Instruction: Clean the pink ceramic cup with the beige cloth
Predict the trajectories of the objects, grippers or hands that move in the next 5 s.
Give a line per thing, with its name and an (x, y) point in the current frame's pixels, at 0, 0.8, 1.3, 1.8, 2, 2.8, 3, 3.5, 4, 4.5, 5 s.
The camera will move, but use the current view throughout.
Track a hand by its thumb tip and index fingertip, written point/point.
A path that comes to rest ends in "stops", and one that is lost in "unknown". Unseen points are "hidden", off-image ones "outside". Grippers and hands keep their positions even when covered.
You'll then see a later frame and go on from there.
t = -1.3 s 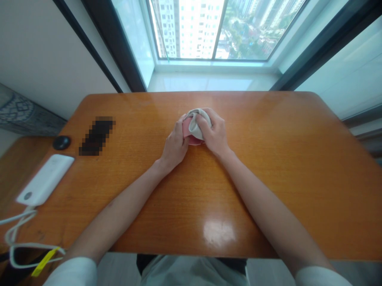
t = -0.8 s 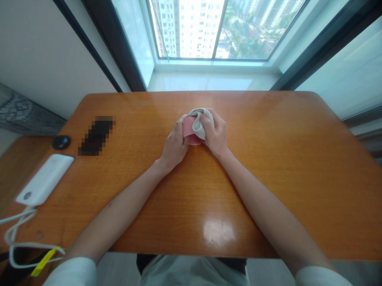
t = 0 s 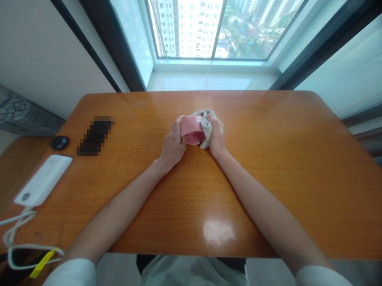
pink ceramic cup: (192, 130) (198, 140) hidden hidden hidden (193, 140) (193, 140) (193, 140) (193, 141) (187, 137) (181, 132)
beige cloth: (206, 127) (199, 123) (192, 125) (190, 124) (190, 124) (192, 124) (193, 124) (195, 124) (194, 124) (190, 125) (185, 129)
left hand: (185, 133)/(185, 116) (196, 140)/(196, 129) (193, 134)/(194, 126) (191, 134)/(194, 125) (189, 133)/(193, 121) (187, 132)/(187, 114) (188, 132)/(186, 113) (189, 132)/(186, 114) (187, 131)/(187, 114) (185, 127)/(190, 125) (180, 125)/(182, 118)
right hand: (208, 112)/(197, 117) (196, 114)/(198, 123) (189, 117)/(192, 125) (188, 117)/(190, 123) (187, 116)/(189, 122) (190, 117)/(186, 115) (191, 118)/(187, 115) (195, 119)/(189, 114) (195, 119)/(188, 113) (190, 125)/(184, 113) (187, 133)/(177, 120)

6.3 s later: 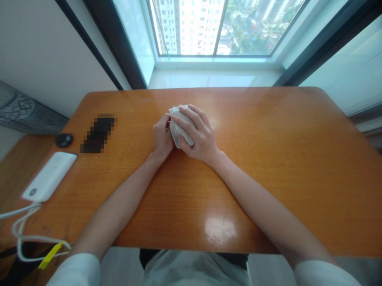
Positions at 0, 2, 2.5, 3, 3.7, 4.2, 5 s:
right hand: (181, 136)/(171, 118) (182, 136)/(173, 119) (182, 136)/(173, 119) (181, 137)/(172, 119) (177, 143)/(164, 129) stops

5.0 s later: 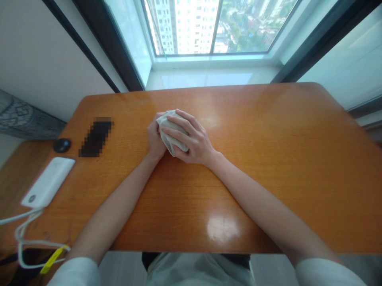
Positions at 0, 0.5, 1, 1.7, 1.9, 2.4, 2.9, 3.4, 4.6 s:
left hand: (172, 121)/(170, 120) (171, 118)/(168, 123) (174, 124)/(169, 132) (169, 120)/(168, 124) (167, 118)/(165, 125) (170, 119)/(168, 123) (166, 118)/(165, 124) (169, 118)/(170, 124) (137, 128)/(134, 118)

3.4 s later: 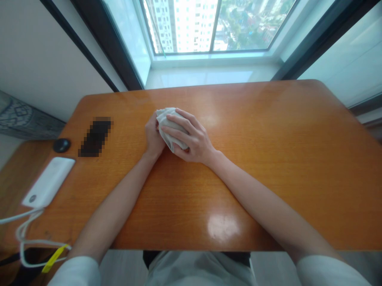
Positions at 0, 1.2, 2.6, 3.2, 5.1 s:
black smartphone: (95, 137) (95, 137) (99, 147) (96, 150) (88, 152)
left hand: (169, 117)/(170, 123) (137, 128)/(133, 117) (118, 155)/(85, 135) (108, 150)/(91, 144) (171, 119)/(171, 123)

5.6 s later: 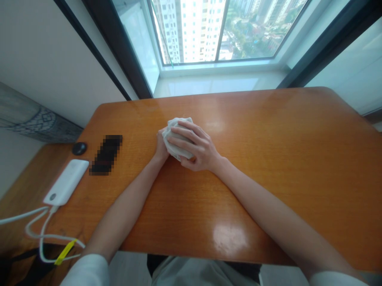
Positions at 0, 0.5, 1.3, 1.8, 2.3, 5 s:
beige cloth: (178, 138) (179, 138) (180, 137) (178, 145) (181, 141) (179, 151)
right hand: (182, 155)/(167, 141) (183, 154)/(168, 140) (175, 156)/(186, 116) (179, 162)/(165, 148) (181, 158)/(171, 141) (177, 169)/(165, 159)

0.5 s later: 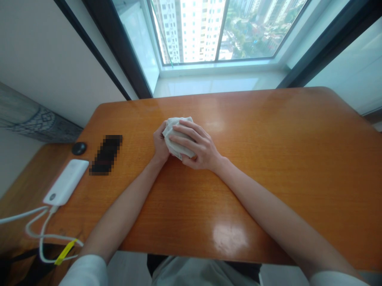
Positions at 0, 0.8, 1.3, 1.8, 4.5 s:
beige cloth: (179, 137) (180, 136) (178, 144) (181, 140) (179, 150)
right hand: (183, 154)/(168, 140) (175, 155)/(186, 116) (179, 162)/(165, 148) (181, 158)/(171, 141) (177, 169)/(165, 159)

